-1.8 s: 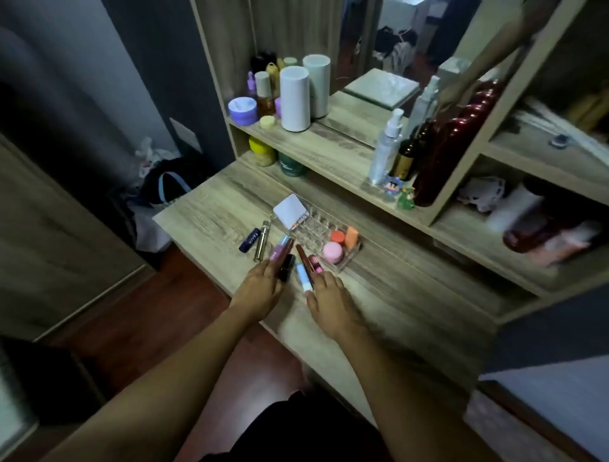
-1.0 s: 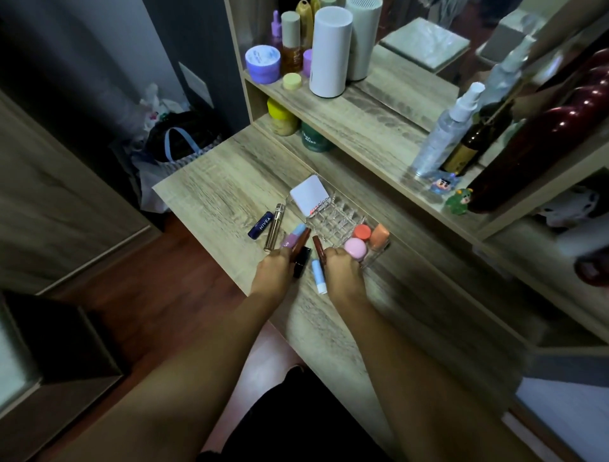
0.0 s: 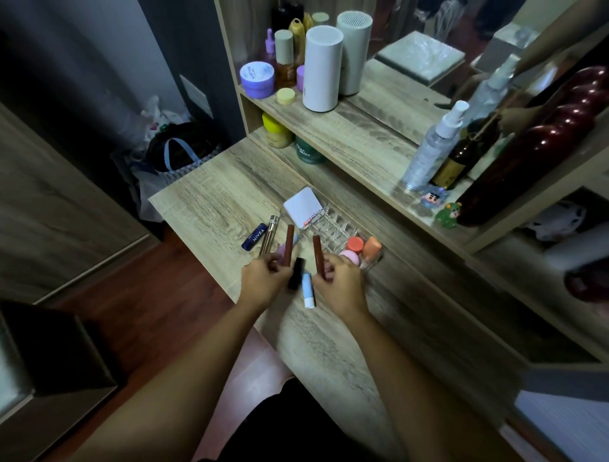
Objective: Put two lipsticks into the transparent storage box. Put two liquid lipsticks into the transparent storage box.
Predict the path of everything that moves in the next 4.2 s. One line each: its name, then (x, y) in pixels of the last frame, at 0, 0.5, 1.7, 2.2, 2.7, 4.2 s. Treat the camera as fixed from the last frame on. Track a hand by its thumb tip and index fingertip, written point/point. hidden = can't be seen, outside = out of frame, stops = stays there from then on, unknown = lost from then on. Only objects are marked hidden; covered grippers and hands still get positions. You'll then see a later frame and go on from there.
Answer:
slim brown lipstick: (288, 245) (301, 199) (331, 198) (328, 199) (332, 199) (328, 203)
slim brown lipstick: (319, 256) (348, 215) (342, 214) (338, 214) stops
left hand: (287, 269)/(284, 259) (309, 223)/(312, 205) (330, 208)/(329, 197) (323, 210)/(327, 200) (324, 208)/(329, 198) (265, 243)/(261, 235)
right hand: (317, 274)/(318, 263) (342, 224)/(347, 214) (340, 221)/(341, 215) (335, 223)/(336, 216) (336, 221)/(339, 215) (281, 241)/(295, 233)

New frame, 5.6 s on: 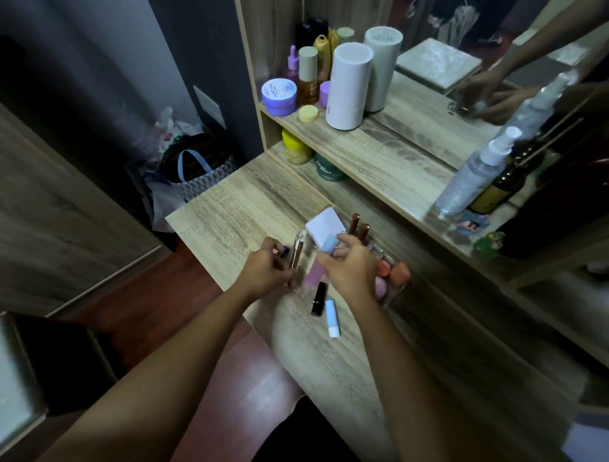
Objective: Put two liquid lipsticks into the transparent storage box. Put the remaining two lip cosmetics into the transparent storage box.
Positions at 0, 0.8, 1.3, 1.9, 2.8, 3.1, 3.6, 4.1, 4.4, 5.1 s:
gold and silver liquid lipstick: (296, 254) (333, 226) (341, 232) stops
pink liquid lipstick with blue cap: (321, 260) (389, 238) (381, 241) (377, 247) stops
navy Nivea lip balm: (284, 251) hidden hidden hidden hidden (279, 257) (295, 271) (316, 259) (345, 245) (351, 251)
metallic pink lip tube: (363, 306) (363, 306) (363, 306) (363, 306) (363, 306) (363, 306) (354, 304) (373, 287) (375, 257) (365, 258)
left hand: (293, 273)/(284, 255) (339, 236)/(342, 227) (343, 243)/(343, 236) (345, 238)/(344, 230) (315, 253)/(315, 246) (277, 269)/(274, 259) (293, 281)/(292, 266) (323, 270)/(320, 261) (349, 259)/(347, 243) (349, 257)/(351, 244)
right hand: (318, 253)/(333, 240) (381, 240)/(390, 234) (372, 246)/(386, 242) (373, 250)/(379, 247) (360, 272)/(367, 272) (363, 317)/(371, 300) (363, 318)/(364, 299) (364, 292)/(369, 281) (367, 264)/(374, 255) (360, 267)/(365, 256)

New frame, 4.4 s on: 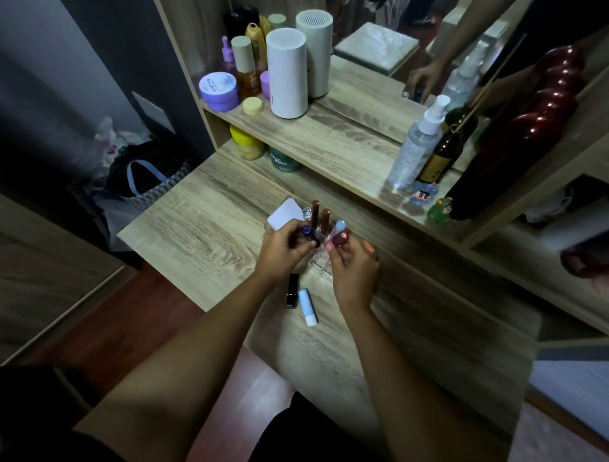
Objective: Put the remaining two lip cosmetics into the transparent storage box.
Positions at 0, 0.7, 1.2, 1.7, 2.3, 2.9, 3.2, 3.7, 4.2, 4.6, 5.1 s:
black lipstick: (292, 291) (292, 291) (292, 291) (292, 291) (291, 289) (288, 236) (293, 237) (296, 239) (299, 239) (297, 238) (299, 244)
light blue lip balm: (307, 307) (307, 307) (307, 307) (307, 307) (310, 299) (314, 244) (307, 250) stops
left hand: (314, 246)/(309, 231) (314, 245)/(315, 232) (317, 245)/(313, 231) (294, 269)/(285, 275) (297, 276)/(283, 283) (290, 240)/(287, 231) (298, 243)/(291, 232) (295, 246)/(295, 229) (296, 246)/(299, 228) (293, 245)/(299, 228) (286, 243)/(289, 225)
right hand: (332, 248)/(337, 238) (326, 252)/(330, 241) (325, 252)/(331, 242) (311, 288)/(320, 283) (308, 304)/(311, 296) (309, 254)/(315, 241) (305, 260)/(310, 244) (302, 253)/(312, 246) (307, 252)/(313, 242) (306, 253)/(313, 243) (306, 263)/(316, 251)

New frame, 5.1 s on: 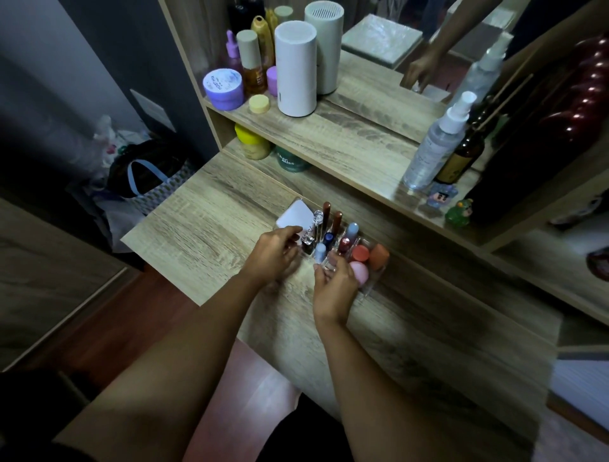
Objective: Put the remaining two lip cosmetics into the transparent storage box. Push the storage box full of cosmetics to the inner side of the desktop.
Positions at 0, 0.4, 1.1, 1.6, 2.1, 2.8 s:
light blue lip balm: (320, 252) (329, 260) stops
transparent cosmetics storage box: (330, 244) (330, 244) (330, 246) (337, 257) (381, 287) (452, 319)
left hand: (297, 247)/(299, 228) (273, 232)/(269, 227) (278, 244)/(286, 228) (282, 257)/(295, 241) (330, 285)/(338, 267) (389, 320)/(398, 298)
right hand: (318, 267)/(328, 255) (341, 286)/(373, 285) (344, 283)/(387, 264) (355, 299)/(392, 275) (401, 333)/(434, 309) (484, 374)/(526, 343)

